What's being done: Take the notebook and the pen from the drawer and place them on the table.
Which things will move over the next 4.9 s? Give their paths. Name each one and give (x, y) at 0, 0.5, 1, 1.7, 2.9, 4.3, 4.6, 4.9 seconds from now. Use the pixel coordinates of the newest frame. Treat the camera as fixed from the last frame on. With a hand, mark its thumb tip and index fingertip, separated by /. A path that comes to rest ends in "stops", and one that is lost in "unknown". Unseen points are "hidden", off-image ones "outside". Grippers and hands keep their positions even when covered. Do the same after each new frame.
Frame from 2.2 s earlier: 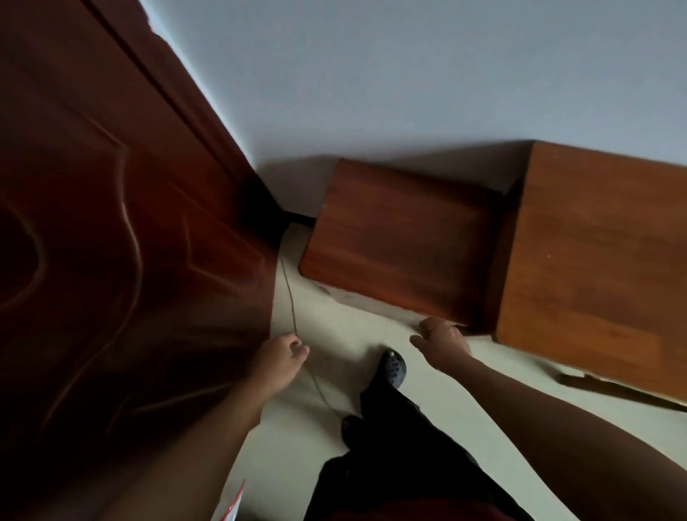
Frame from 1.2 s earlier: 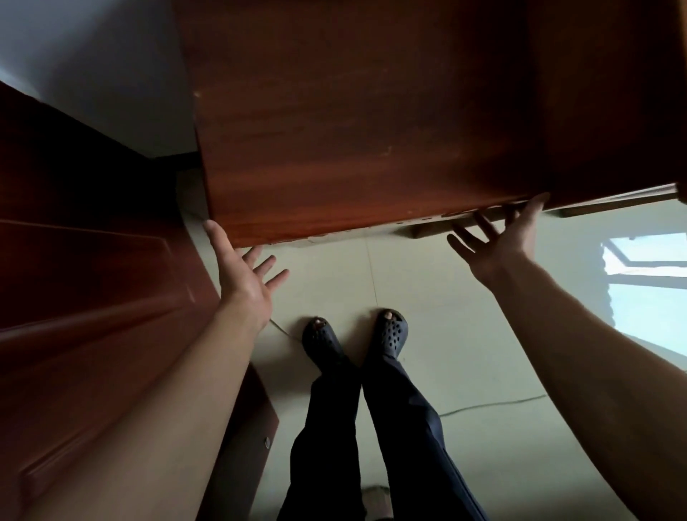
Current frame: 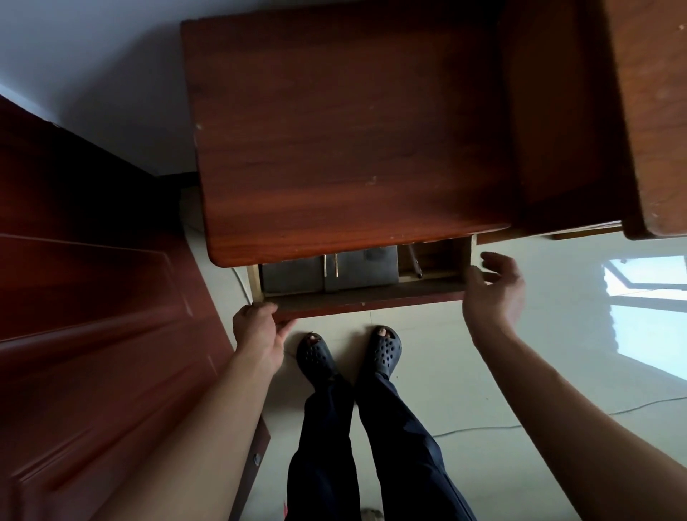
wooden drawer: (365, 288) (367, 291) (437, 278) (437, 278) (367, 272) hidden hidden hidden
gray ring-bound notebook: (331, 272) (328, 275) (351, 312) (309, 349) (302, 357) hidden hidden hidden
black pen: (414, 261) (414, 261) (414, 261) hidden (448, 274) outside hidden hidden
left hand: (279, 306)/(272, 301) (275, 302)/(275, 303) (262, 303)/(298, 301) (284, 356)/(287, 342) (278, 386)/(278, 372) unknown
right hand: (472, 269)/(479, 255) (380, 244)/(387, 247) (407, 319)/(400, 333) (423, 259)/(426, 257) (400, 266)/(392, 266) outside unknown

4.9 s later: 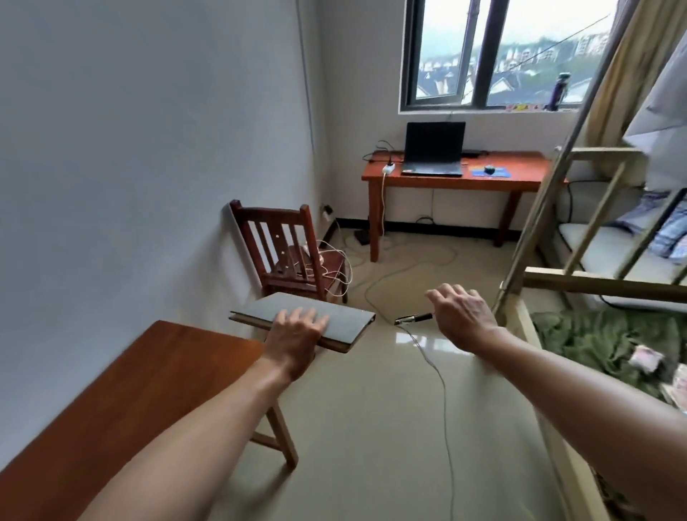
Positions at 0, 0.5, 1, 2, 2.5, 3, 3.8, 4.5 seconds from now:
gray ring-bound notebook: (305, 319) (371, 231) (410, 185) (461, 149) (493, 146) (517, 146) (534, 155) (531, 164)
black pen: (420, 318) (453, 243) (470, 196) (499, 158) (527, 154) (549, 148) (549, 161) (555, 157)
left hand: (309, 330)/(327, 312) (370, 239)/(385, 234) (411, 189)/(420, 188) (463, 149)/(469, 150) (492, 145)/(499, 145) (516, 144)/(523, 145) (523, 146)/(522, 144) (515, 155)/(505, 159)
right hand: (442, 306)/(430, 295) (469, 230)/(463, 224) (479, 187)/(478, 184) (504, 153)/(506, 152) (533, 148)/(534, 149) (547, 150)/(545, 152) (548, 161)/(548, 163) (550, 158)/(549, 160)

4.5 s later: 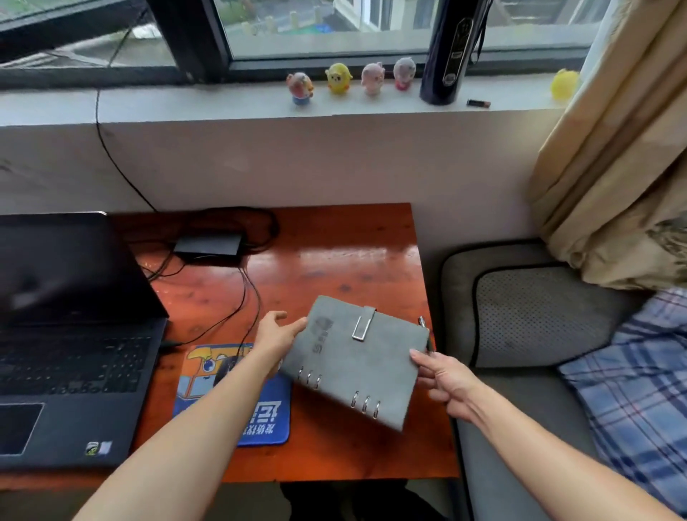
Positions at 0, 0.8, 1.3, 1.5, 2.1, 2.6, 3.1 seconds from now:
gray ring-bound notebook: (355, 360) (365, 364) (366, 366) (355, 374) (340, 388) stops
black pen: (425, 335) (438, 383) (429, 334) (406, 351) (400, 385) (393, 397) (393, 398)
left hand: (307, 321)/(288, 318) (303, 348)/(283, 334) (341, 383)/(323, 375) (329, 382)/(309, 367) (329, 410)/(303, 366) (329, 407)/(308, 365) (324, 406)/(308, 369)
right hand: (407, 356)/(406, 357) (410, 375)/(441, 401) (428, 343)/(436, 362) (405, 363)/(411, 384) (391, 397)/(404, 397) (392, 414)/(396, 405) (388, 412)/(399, 404)

